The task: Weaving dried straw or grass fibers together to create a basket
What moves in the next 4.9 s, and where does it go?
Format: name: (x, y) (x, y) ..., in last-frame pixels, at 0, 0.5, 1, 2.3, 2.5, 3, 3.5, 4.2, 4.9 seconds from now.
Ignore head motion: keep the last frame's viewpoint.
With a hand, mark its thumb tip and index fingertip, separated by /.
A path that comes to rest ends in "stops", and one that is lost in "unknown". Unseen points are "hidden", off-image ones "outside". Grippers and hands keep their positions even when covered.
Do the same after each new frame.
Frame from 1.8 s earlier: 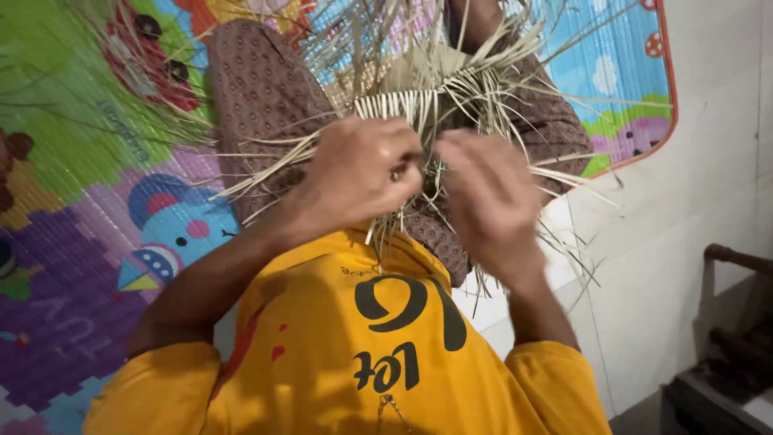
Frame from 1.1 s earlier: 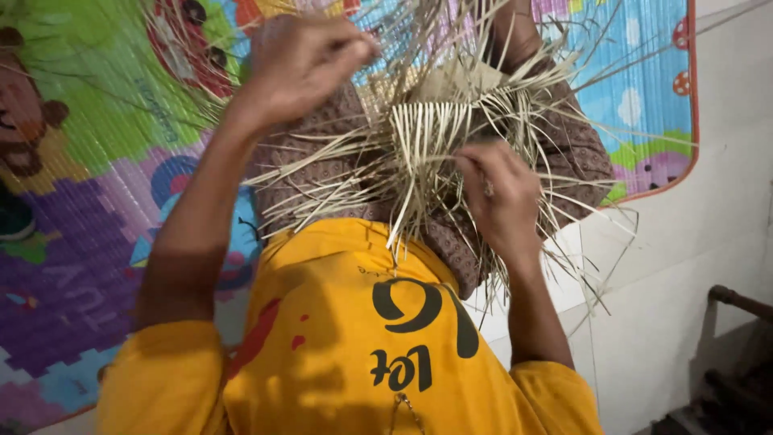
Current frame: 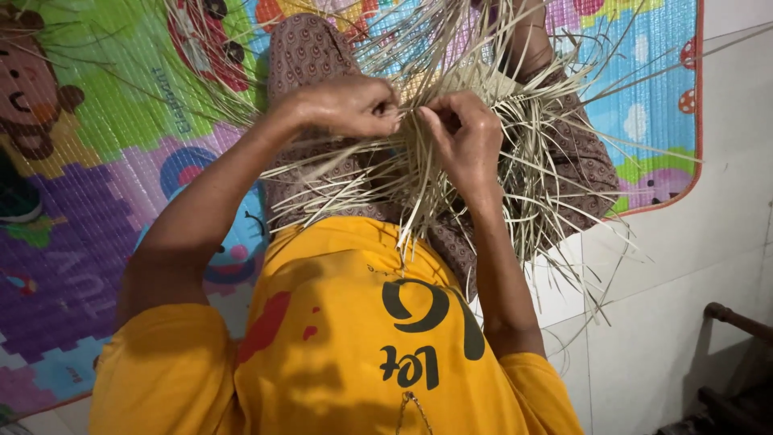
partly woven straw basket: (459, 123) (459, 117) (459, 118) (475, 121) (478, 124) (464, 124) (470, 123) (477, 125) (479, 123)
left hand: (391, 124)/(378, 121) (315, 117)/(302, 145) (320, 56)/(303, 45) (404, 104)/(403, 100) (417, 108)/(410, 94) (441, 118)/(415, 108) (443, 109)/(431, 94) (451, 114)/(445, 94) (447, 119)/(443, 110)
right hand: (427, 105)/(433, 113) (421, 110)/(431, 111) (427, 112)/(433, 118) (658, 144)/(666, 145) (594, 128)/(598, 128) (480, 105)/(486, 99) (460, 160)/(460, 148) (499, 114)/(503, 110) (471, 126)/(474, 128)

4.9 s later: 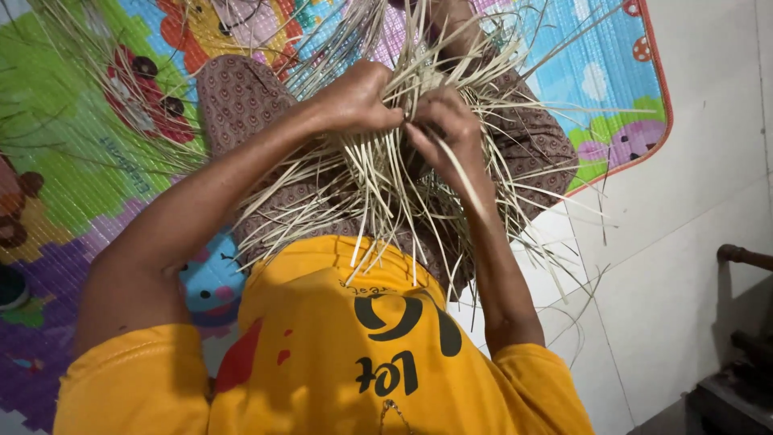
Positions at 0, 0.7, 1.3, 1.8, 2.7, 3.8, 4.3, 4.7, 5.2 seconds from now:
left hand: (388, 118)/(381, 110) (396, 114)/(390, 113) (392, 117)/(389, 114) (391, 113)/(397, 104) (396, 108)/(374, 101) (391, 111)/(375, 101) (403, 111)/(394, 110) (398, 113)/(394, 113) (410, 111)/(402, 104)
right hand: (406, 120)/(411, 121) (414, 109)/(422, 104) (423, 91)/(418, 87) (420, 109)/(416, 101) (410, 128)/(409, 125) (427, 95)/(439, 100) (414, 135)/(421, 132) (401, 143)/(403, 138) (508, 205)/(516, 203)

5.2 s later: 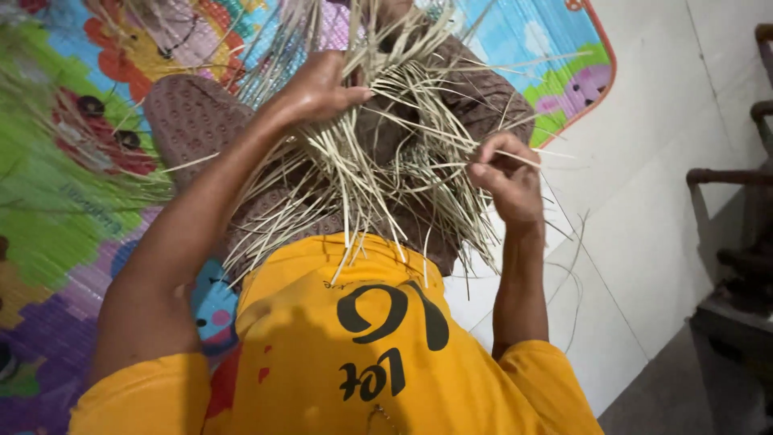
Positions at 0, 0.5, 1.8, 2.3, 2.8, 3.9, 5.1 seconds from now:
partly woven straw basket: (380, 106) (384, 111) (386, 110) (378, 115) (363, 115) stops
left hand: (360, 96)/(352, 92) (365, 97)/(350, 78) (361, 109)/(362, 81) (368, 104)/(351, 95) (329, 122)/(322, 120) (333, 119)/(303, 103) (327, 119)/(310, 108)
right hand: (474, 169)/(481, 165) (527, 172)/(538, 164) (555, 195)/(555, 207) (528, 145)/(523, 139) (369, 131)/(364, 125) (363, 153)/(359, 143) (342, 126)/(344, 126)

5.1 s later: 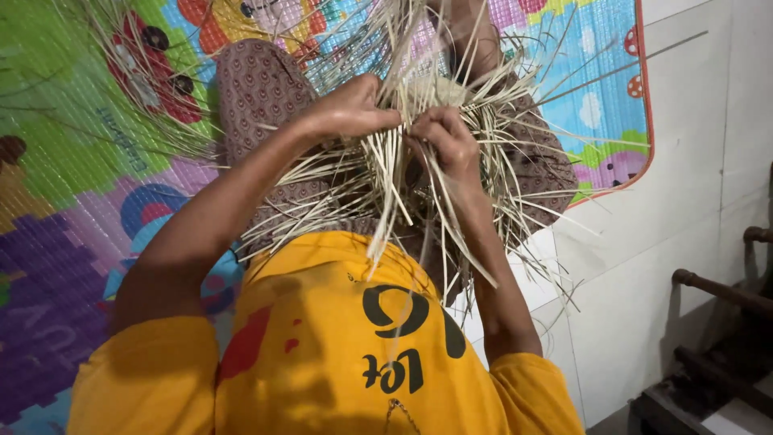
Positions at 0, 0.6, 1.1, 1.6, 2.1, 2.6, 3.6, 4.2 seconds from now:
left hand: (394, 119)/(378, 103) (396, 119)/(379, 104) (393, 124)/(382, 123) (407, 119)/(389, 109) (402, 122)/(393, 132) (397, 116)/(389, 108) (399, 122)/(395, 119) (403, 123)/(402, 109)
right hand: (408, 130)/(410, 132) (416, 128)/(414, 120) (411, 110)/(414, 104) (416, 117)/(421, 111) (427, 90)/(429, 90) (417, 130)/(418, 127) (434, 126)/(431, 130) (433, 123)/(434, 113)

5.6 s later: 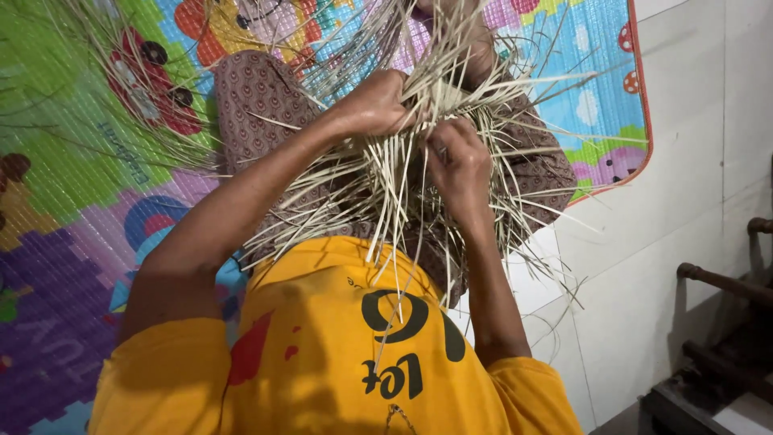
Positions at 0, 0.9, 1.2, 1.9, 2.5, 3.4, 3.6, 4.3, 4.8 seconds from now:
partly woven straw basket: (429, 123) (428, 125) (418, 125) (420, 127) (414, 128) (412, 131) (417, 131) (416, 133) (439, 133)
left hand: (415, 118)/(401, 120) (432, 96)/(403, 105) outside/(368, 5) (394, 120)/(365, 126) (373, 116)/(359, 127) (375, 130)/(361, 130) (373, 123)/(357, 129) (388, 122)/(381, 123) (402, 125)/(388, 135)
right hand: (427, 136)/(429, 137) (411, 177)/(398, 186) (422, 220)/(401, 218) (399, 184)/(390, 174) (395, 120)/(396, 112) (379, 129)/(379, 121) (379, 143)/(382, 141) (393, 111)/(398, 90) (410, 156)/(413, 151)

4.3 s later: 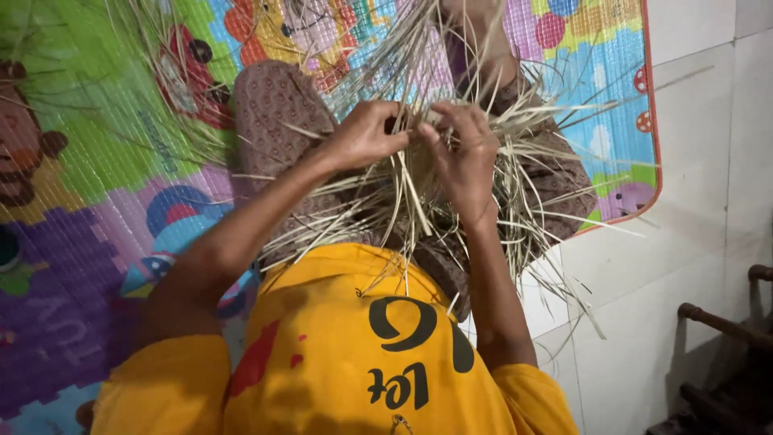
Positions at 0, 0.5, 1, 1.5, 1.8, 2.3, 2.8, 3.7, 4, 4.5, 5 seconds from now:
partly woven straw basket: (441, 147) (462, 149) (467, 145) (469, 151) (474, 149) (472, 145) (475, 145) (481, 145) (481, 150) (478, 145) (470, 151)
left hand: (414, 135)/(406, 136) (427, 139)/(412, 147) (418, 156)/(404, 153) (439, 143)/(428, 143) (445, 135)/(431, 142) (444, 142)/(443, 138) (446, 133)/(441, 134) (455, 136)/(436, 150) (443, 138)/(435, 146) (462, 98)/(431, 115) (424, 136)/(418, 139)
right hand: (421, 124)/(428, 106) (431, 169)/(435, 164) (421, 136)/(427, 127) (443, 141)/(450, 129) (447, 162)/(449, 159) (464, 115)/(469, 109) (449, 155)/(454, 150) (468, 151)/(464, 151) (477, 113)/(480, 109) (421, 192)/(422, 191) (438, 179)/(431, 164)

